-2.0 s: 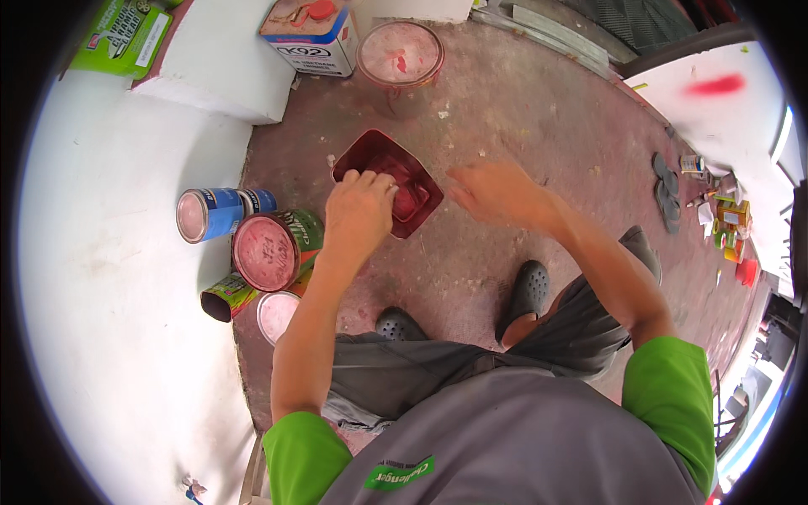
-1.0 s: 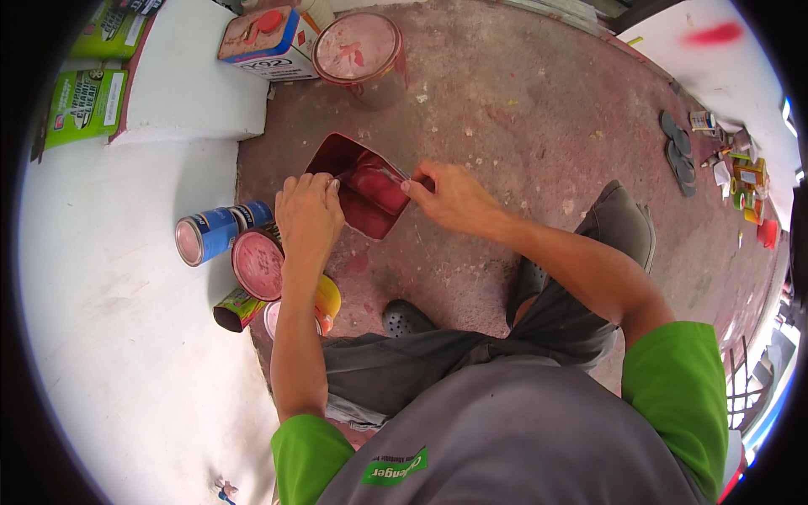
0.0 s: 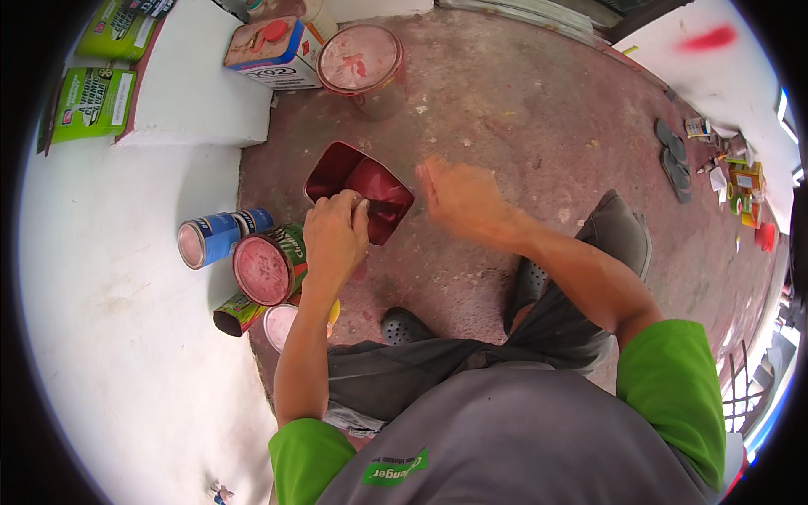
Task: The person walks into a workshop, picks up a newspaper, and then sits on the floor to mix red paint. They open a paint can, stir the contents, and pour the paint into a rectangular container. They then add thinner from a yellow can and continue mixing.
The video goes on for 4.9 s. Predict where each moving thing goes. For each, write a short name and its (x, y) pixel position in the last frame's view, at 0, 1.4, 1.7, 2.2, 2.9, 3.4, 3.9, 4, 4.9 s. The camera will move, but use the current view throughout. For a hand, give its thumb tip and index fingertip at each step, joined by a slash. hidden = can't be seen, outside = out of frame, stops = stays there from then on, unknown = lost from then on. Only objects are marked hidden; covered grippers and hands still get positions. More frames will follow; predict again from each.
flat stirring stick: (377, 207) (346, 178) hidden hidden hidden hidden hidden hidden hidden
left hand: (360, 204)/(355, 201) (330, 187)/(354, 219) (512, 260)/(529, 269) (757, 320)/(734, 345) (709, 263)/(701, 249) (765, 334)/(760, 331) (756, 276)/(750, 274) (756, 290)/(750, 288) (787, 251)/(784, 247)
right hand: (422, 174)/(438, 181) (464, 178)/(463, 181) (540, 246)/(522, 243) (678, 380)/(672, 374) (594, 500)/(579, 497) (635, 473)/(631, 472) (698, 433)/(697, 432) (713, 425)/(713, 423) (767, 343)/(763, 343)

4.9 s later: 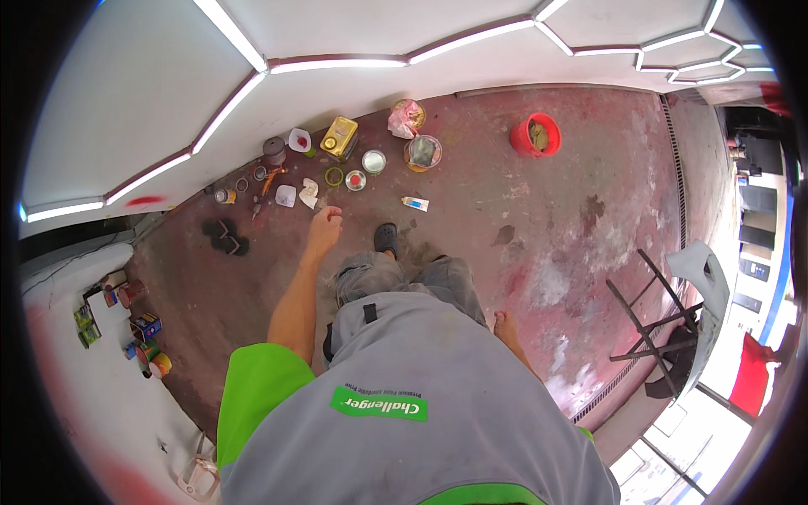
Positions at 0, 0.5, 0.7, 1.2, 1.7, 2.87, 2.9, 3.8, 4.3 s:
left hand: (334, 220)/(337, 214) (366, 346)/(370, 343) (455, 345)/(454, 348) (413, 340)/(416, 337) (375, 358)/(377, 354) outside outside outside (389, 329)/(374, 338)
right hand: (498, 311)/(497, 311) (499, 166)/(507, 178) (470, 134)/(478, 144) (414, 196)/(420, 194) (394, 211)/(402, 209) (290, 215)/(292, 214) (290, 211)/(292, 211) (343, 215)/(351, 209) (399, 199)/(408, 198)

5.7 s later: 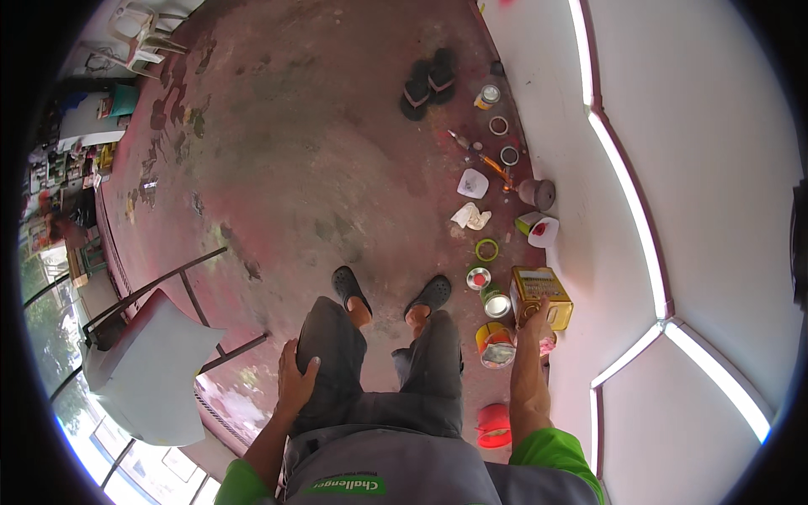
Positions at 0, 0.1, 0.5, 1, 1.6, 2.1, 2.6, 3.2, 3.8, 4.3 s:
yellow paint thinner can: (542, 297) (539, 300) (500, 265) (366, 62) outside outside outside outside stops
left hand: (314, 363)/(293, 342) (302, 359)/(282, 338) (248, 312)/(238, 303) (243, 119)/(231, 95) (265, 5)/outside outside outside outside outside outside
right hand: (547, 296)/(539, 299) (542, 299)/(539, 308) (507, 261)/(517, 274) (351, 59)/(382, 74) outside outside (241, 0)/outside (257, 3)/outside unknown

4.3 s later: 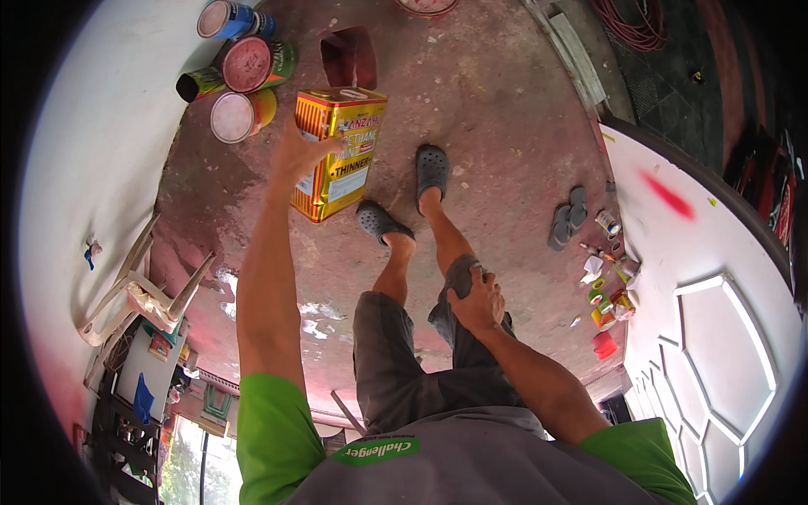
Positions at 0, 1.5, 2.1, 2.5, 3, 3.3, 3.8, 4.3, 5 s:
left hand: (338, 144)/(303, 116) (328, 125)/(303, 103) stops

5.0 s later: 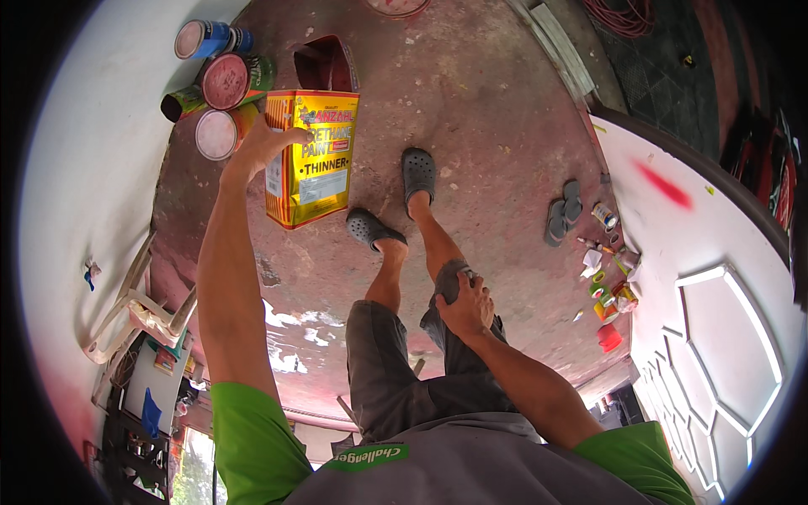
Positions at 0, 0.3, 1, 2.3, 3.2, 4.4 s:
yellow paint thinner can: (311, 157) (311, 156) (329, 147) (433, 55) stops
left hand: (308, 137)/(284, 119) (308, 136)/(285, 118) (336, 183)/(296, 154) (436, 82)/(394, 51) (254, 396)/(256, 398) (323, 66)/(321, 62)
right hand: (443, 299)/(464, 273) (443, 299)/(465, 273) (446, 295)/(465, 269) (443, 272)/(463, 260) (291, 386)/(305, 390) (358, 87)/(367, 75)

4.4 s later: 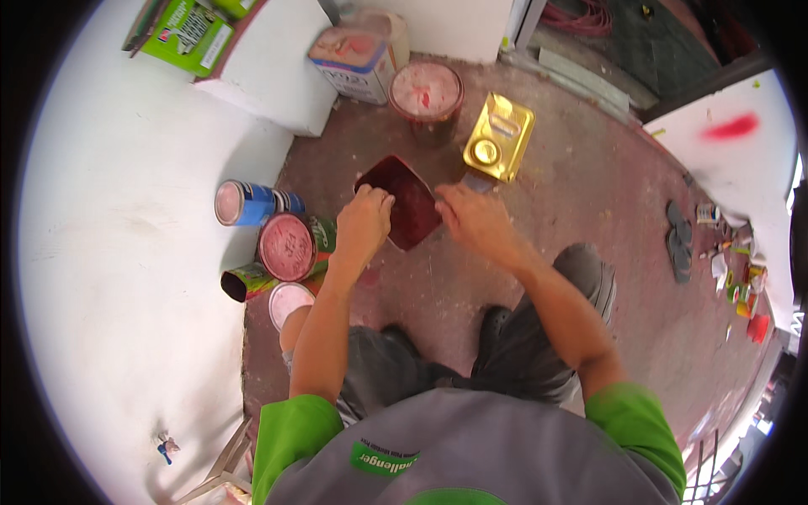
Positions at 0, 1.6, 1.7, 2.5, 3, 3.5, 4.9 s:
flat stirring stick: hidden (382, 209) (381, 212) (372, 199) (367, 191) (367, 191) (389, 199)
left hand: (392, 200)/(386, 198) (388, 210)/(389, 204) (382, 214)/(390, 204) (379, 208)/(379, 202) (376, 201)/(375, 191) (375, 201)/(374, 190) (396, 204)/(388, 195)
right hand: (443, 208)/(445, 192) (408, 218)/(404, 192) (403, 225)/(400, 201) (394, 214)/(392, 196) (378, 206)/(389, 199) (386, 205)/(390, 201) (457, 248)/(504, 205)

